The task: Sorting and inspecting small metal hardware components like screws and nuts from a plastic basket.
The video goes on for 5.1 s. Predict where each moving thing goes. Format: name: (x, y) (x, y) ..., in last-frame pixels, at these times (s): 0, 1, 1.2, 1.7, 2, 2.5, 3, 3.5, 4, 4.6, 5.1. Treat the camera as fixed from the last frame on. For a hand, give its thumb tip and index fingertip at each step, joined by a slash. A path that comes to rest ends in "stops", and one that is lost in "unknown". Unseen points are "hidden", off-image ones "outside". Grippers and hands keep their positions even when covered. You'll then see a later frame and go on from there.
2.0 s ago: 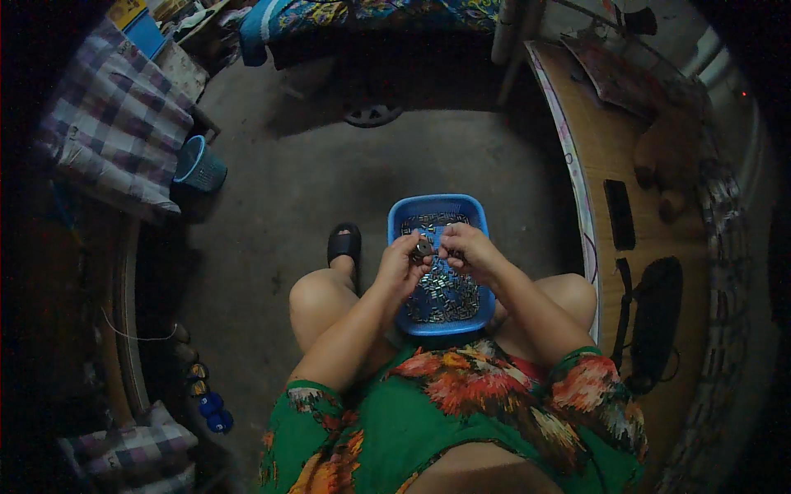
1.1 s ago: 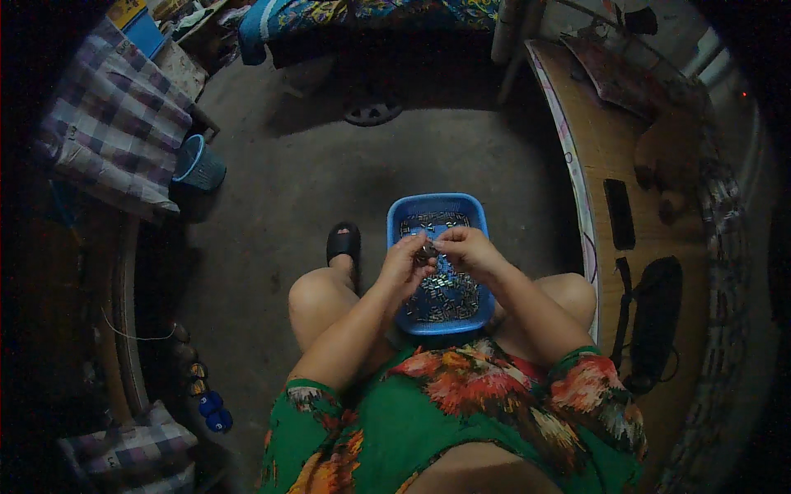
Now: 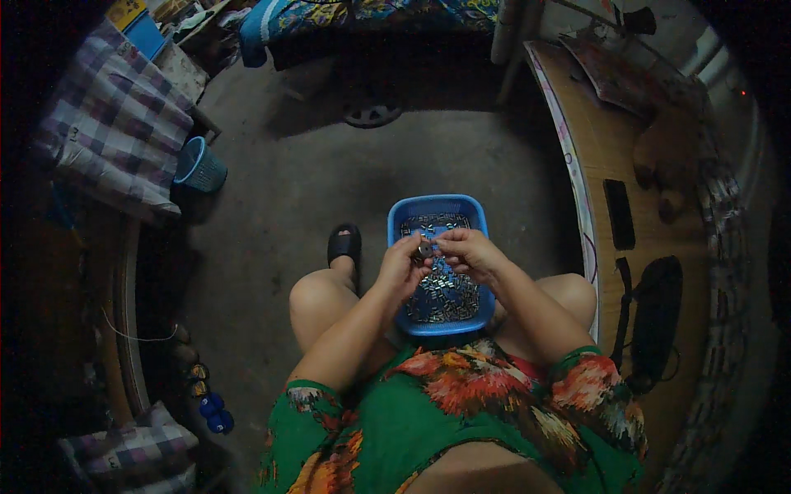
round metal ring gauge: (425, 248) (427, 251) (427, 250) (424, 251) (425, 245) (405, 246) (406, 251) (424, 254) stops
handful of small metal pins: (436, 242) (432, 245) (432, 245) (427, 249) (431, 237) (435, 233) (451, 234) (448, 240) (434, 253) (428, 254) (435, 246)
left hand: (415, 233)/(424, 241) (420, 233)/(429, 243) (420, 233)/(429, 243) (420, 234)/(428, 244) (418, 226)/(426, 236) (397, 228)/(407, 241) (402, 235)/(412, 245) (411, 234)/(428, 253) (416, 242)/(430, 256) stops
right hand: (441, 244)/(436, 242) (437, 245)/(437, 246) (435, 246)/(436, 246) (430, 250)/(432, 246) (436, 241)/(438, 244) (439, 234)/(440, 239) (455, 236)/(453, 236) (452, 241)/(450, 239) (440, 253)/(438, 251) (436, 255)/(433, 251) (443, 245)/(438, 245)

